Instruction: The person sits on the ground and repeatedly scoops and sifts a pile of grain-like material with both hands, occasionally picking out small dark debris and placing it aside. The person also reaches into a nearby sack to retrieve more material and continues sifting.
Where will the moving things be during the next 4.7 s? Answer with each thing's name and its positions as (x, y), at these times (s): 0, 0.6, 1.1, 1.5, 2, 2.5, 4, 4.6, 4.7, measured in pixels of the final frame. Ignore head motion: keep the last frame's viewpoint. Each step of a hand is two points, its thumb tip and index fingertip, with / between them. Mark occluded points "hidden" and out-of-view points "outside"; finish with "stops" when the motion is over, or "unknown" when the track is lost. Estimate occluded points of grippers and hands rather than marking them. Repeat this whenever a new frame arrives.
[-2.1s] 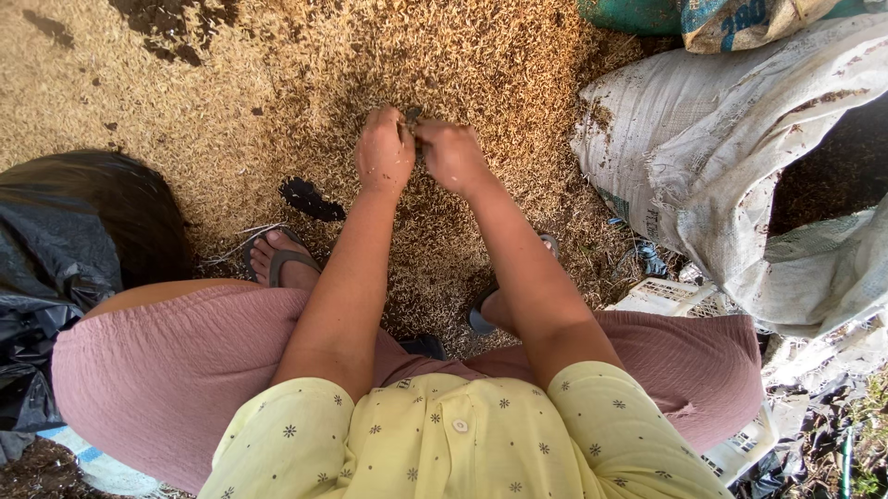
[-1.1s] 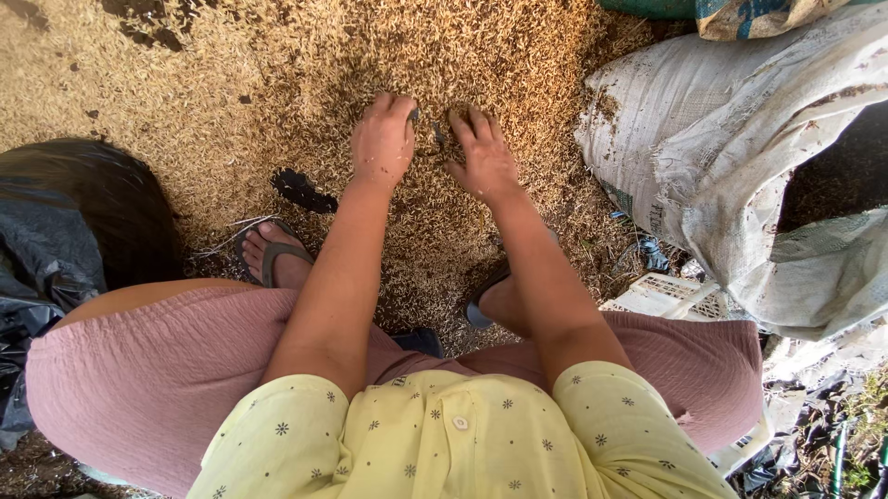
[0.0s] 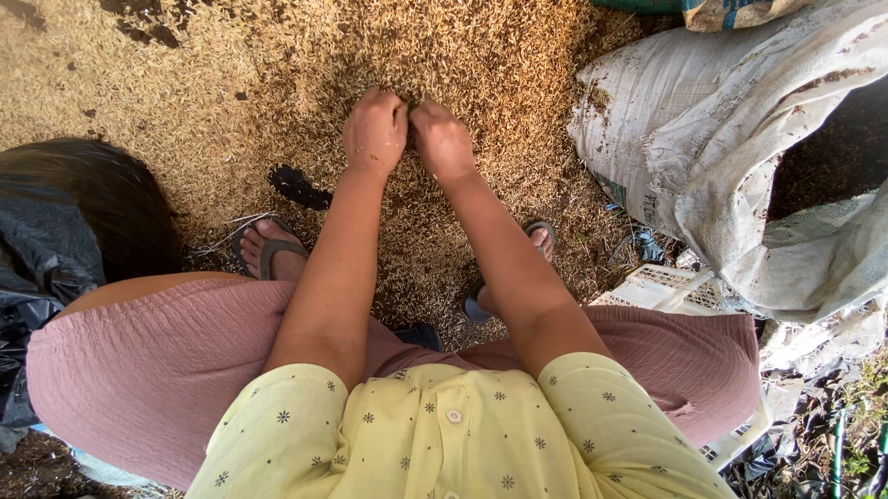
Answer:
small black plastic planting bag: (411, 129) (420, 124) (423, 133) (427, 130) (421, 126) (424, 133) stops
left hand: (404, 109)/(397, 115) (409, 111)/(407, 117) (421, 123)/(406, 120) (413, 119)/(416, 113) (406, 118)/(408, 119) (409, 121)/(411, 117) (420, 122)/(423, 119) (416, 136)/(397, 121) (413, 134)/(398, 115)
right hand: (423, 125)/(418, 119) (428, 138)/(421, 125) (479, 134)/(505, 103) (460, 123)/(465, 109) (421, 141)/(422, 137) (435, 143)/(439, 118) (442, 139)/(445, 119) (428, 146)/(452, 121) (427, 150)/(448, 123)

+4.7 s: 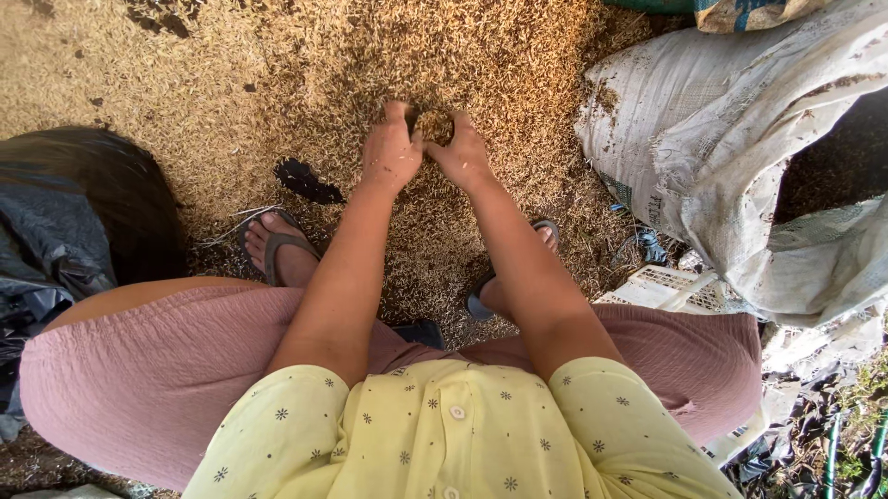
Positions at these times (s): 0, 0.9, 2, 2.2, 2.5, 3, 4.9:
small black plastic planting bag: (433, 128) (429, 133) (431, 145) (425, 148) (432, 135) (435, 128) (847, 412)
left hand: (415, 132)/(401, 112) (419, 115)/(418, 122) (426, 167)/(426, 168) (420, 165)/(423, 164) (422, 133)/(413, 122) (415, 130)/(416, 115) (333, 117)/(330, 109)
right hand: (429, 148)/(451, 121) (443, 137)/(434, 126) (450, 140)/(443, 131) (440, 143)/(429, 142) (445, 126)/(453, 116) (428, 146)/(450, 120) (883, 410)/(857, 403)

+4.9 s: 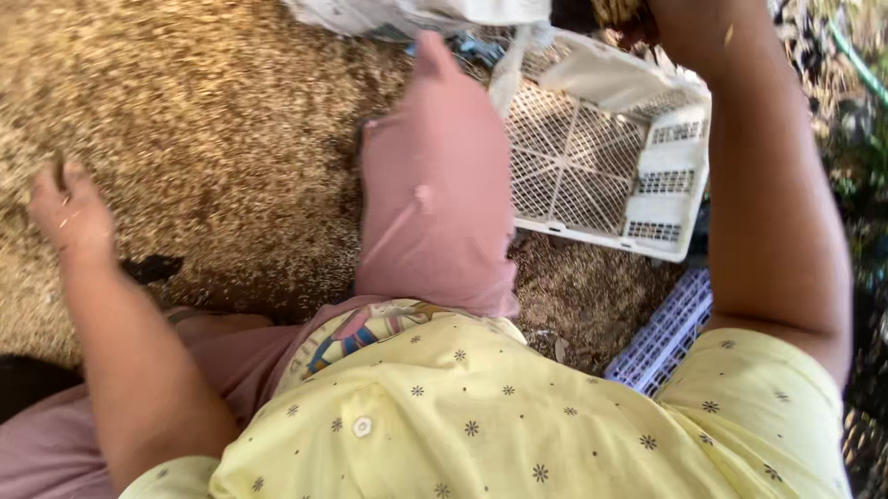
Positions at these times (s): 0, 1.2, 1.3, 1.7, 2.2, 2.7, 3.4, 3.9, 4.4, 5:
small black plastic planting bag: (620, 14) (541, 65) hidden hidden hidden hidden hidden hidden hidden hidden
black plastic planting bag with holes: hidden hidden hidden hidden hidden (217, 91) (217, 91) (212, 74) outside outside
flat dark plastic planting bag: (150, 268) (150, 268) (150, 268) (150, 268) (63, 220) outside (72, 199) stops
left hand: (71, 167)/(70, 163) (100, 202)/(79, 206) (67, 213)/(63, 225) (126, 244)/(113, 260) (92, 216)/(93, 218) outside (161, 96)/(125, 73) (200, 97)/(193, 79) outside outside
right hand: outside (571, 53)/(563, 75) (600, 46)/(589, 61) unknown

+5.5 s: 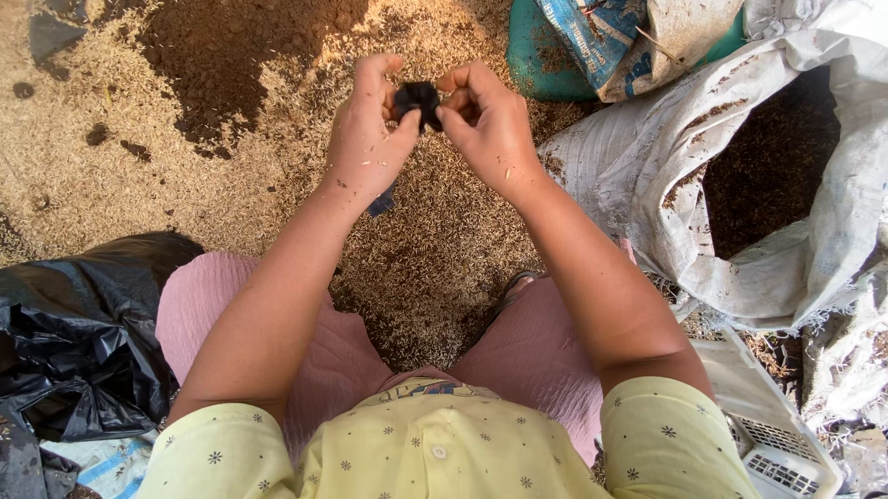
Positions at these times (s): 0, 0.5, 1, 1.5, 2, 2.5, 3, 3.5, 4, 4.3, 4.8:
black plastic planting bag with holes: (418, 105) (430, 119) (438, 120) (449, 116) (445, 117) (445, 113) (438, 117) stops
left hand: (406, 116)/(396, 64) (418, 127)/(416, 70) (407, 129)/(412, 83) (435, 109)/(428, 114) (426, 107)/(423, 115) (426, 113)/(423, 110) (426, 103)/(412, 95) (405, 132)/(405, 74) (419, 125)/(418, 84) (413, 134)/(417, 88) (414, 129)/(412, 81)
right hand: (444, 110)/(447, 87) (438, 124)/(440, 100) (461, 119)/(454, 88) (445, 122)/(452, 95) (466, 112)/(460, 103) (463, 109)/(464, 103) (445, 109)/(446, 84) (455, 106)/(448, 86) (448, 123)/(449, 87) (467, 114)/(458, 79) (447, 127)/(453, 92)

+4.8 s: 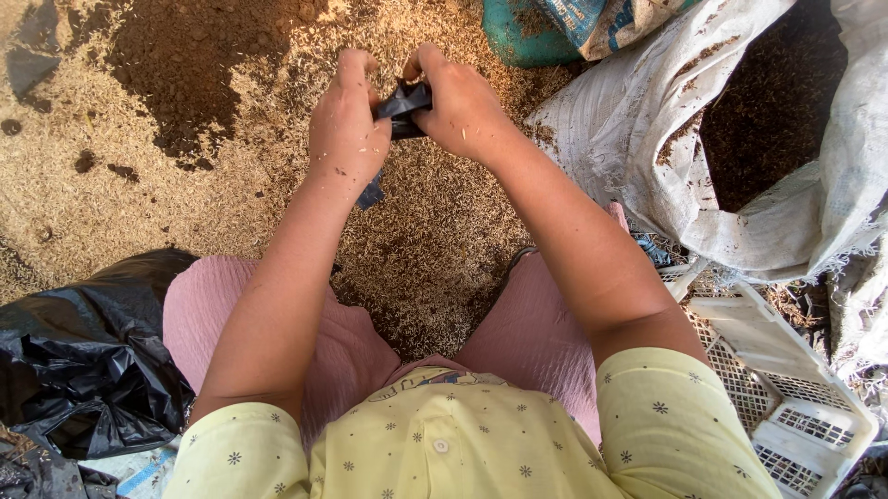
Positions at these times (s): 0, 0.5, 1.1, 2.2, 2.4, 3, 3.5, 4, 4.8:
black plastic planting bag with holes: (405, 109) (403, 106) (371, 96) (397, 78) (394, 76) (403, 83) (396, 73) stops
left hand: (381, 123)/(371, 72) (393, 110)/(383, 108) (357, 91)/(356, 83) (353, 85)/(341, 89) (344, 88)/(333, 80) (353, 78)/(349, 84) (343, 86)/(338, 78) (351, 78)/(354, 81) (354, 90)/(350, 88)
right hand: (415, 116)/(416, 77) (419, 108)/(424, 96) (387, 133)/(387, 116) (377, 116)/(373, 88) (384, 102)/(379, 99) (381, 128)/(377, 83) (393, 106)/(383, 104) (386, 127)/(376, 84) (387, 112)/(375, 90)

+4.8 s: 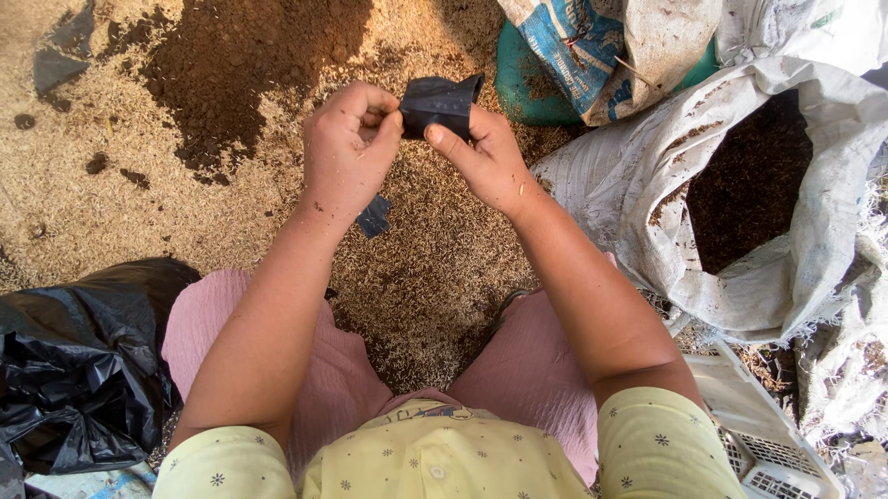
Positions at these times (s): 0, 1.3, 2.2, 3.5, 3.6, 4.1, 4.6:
black plastic planting bag with holes: (438, 107) (439, 115) (434, 135) (435, 122) (438, 124) (436, 138) (449, 168)
left hand: (398, 113)/(395, 111) (399, 115)/(387, 120) (417, 128)/(411, 128) (392, 132)/(390, 121) (399, 128)/(399, 120) (395, 125)/(400, 145) (401, 201)/(400, 177)
right hand: (426, 135)/(416, 116) (414, 153)/(418, 116) (419, 148)/(416, 140) (421, 153)/(421, 135) (420, 161)/(420, 125) (418, 175)/(411, 131) (449, 178)/(456, 181)

